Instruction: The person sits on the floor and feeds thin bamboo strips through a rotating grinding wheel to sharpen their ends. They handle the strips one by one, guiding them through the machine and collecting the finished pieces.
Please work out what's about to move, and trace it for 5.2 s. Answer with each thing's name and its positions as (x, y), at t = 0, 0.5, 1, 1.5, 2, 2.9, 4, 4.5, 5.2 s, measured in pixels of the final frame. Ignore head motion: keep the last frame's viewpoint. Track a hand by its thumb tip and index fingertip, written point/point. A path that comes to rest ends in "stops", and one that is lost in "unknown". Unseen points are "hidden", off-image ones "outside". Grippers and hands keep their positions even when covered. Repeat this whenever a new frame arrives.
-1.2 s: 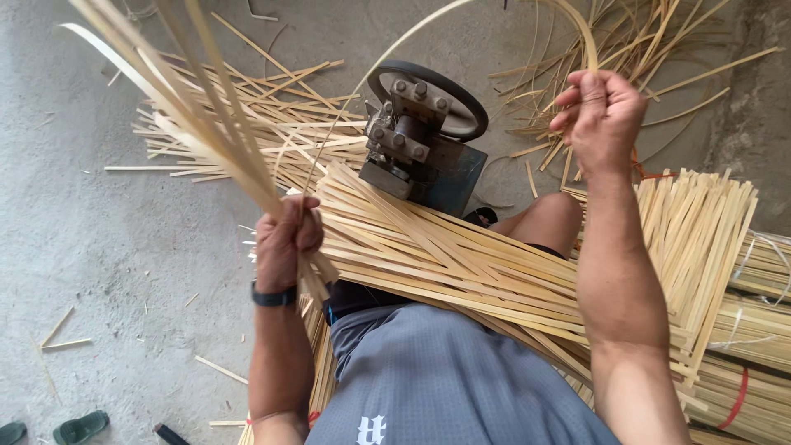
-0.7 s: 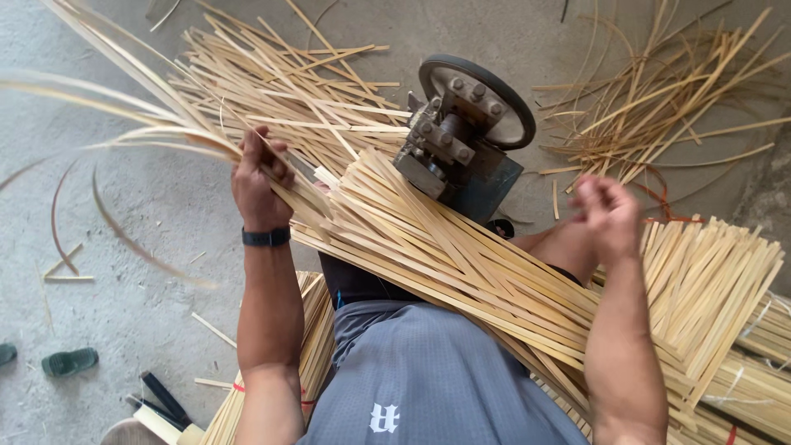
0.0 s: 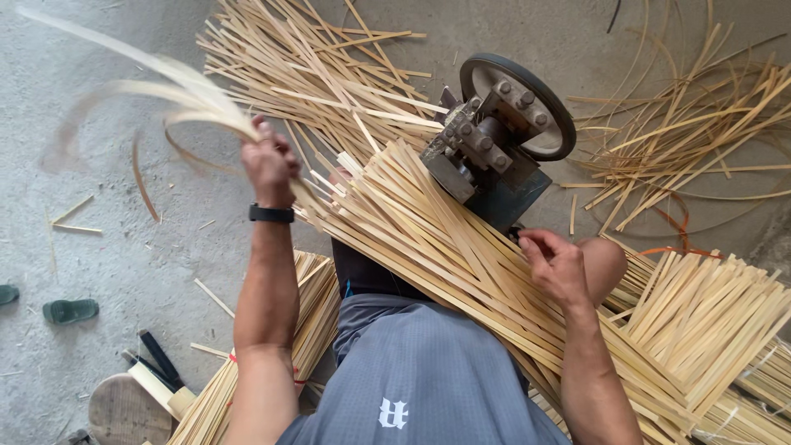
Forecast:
bunch of long thin bamboo strips: (210, 105) (721, 190) (787, 158) hidden hidden hidden hidden hidden hidden
flat bamboo strip: hidden hidden hidden hidden hidden (559, 266) (536, 210) (454, 135) hidden
left hand: (264, 124)/(269, 120) (589, 263)/(587, 219) (480, 248)/(482, 230) (478, 198)/(483, 187) (335, 139)/(320, 124) (331, 149)/(310, 132) (440, 165)/(453, 156) (445, 175)/(457, 163) (424, 113)/(428, 108)
right hand: (521, 240)/(519, 233) (652, 186)/(650, 167) (765, 135)/(763, 134) (483, 243)/(485, 238) (456, 283)/(499, 219) (505, 246)/(510, 239) (576, 252)/(583, 249) (555, 238)/(564, 237) (532, 253)/(536, 245)

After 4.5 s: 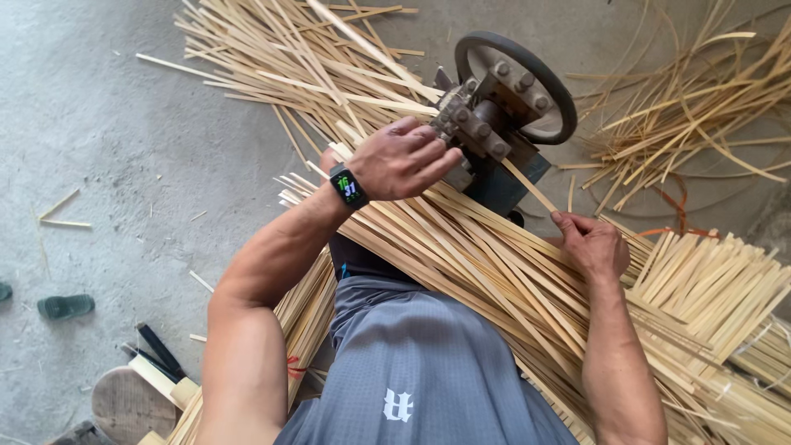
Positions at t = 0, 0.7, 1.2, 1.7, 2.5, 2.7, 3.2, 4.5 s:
flat bamboo strip: hidden hidden (601, 260) (517, 168) (391, 46) (366, 52) (369, 12) (385, 27)
flat bamboo strip: hidden hidden hidden hidden hidden (604, 250) (606, 234) hidden
left hand: (444, 158)/(456, 146) (419, 93)/(424, 88) (399, 88)/(400, 79) (415, 67)/(408, 56) (398, 39)/(409, 43) (360, 31)/(377, 30) (376, 50)/(393, 52) (406, 50)/(411, 56)
right hand: (556, 219)/(566, 217) (534, 235)/(538, 226) (629, 276)/(631, 272) (581, 229)/(582, 228) (560, 245)/(565, 238) (618, 264)/(628, 255) (627, 263)/(647, 267) (551, 245)/(560, 246)

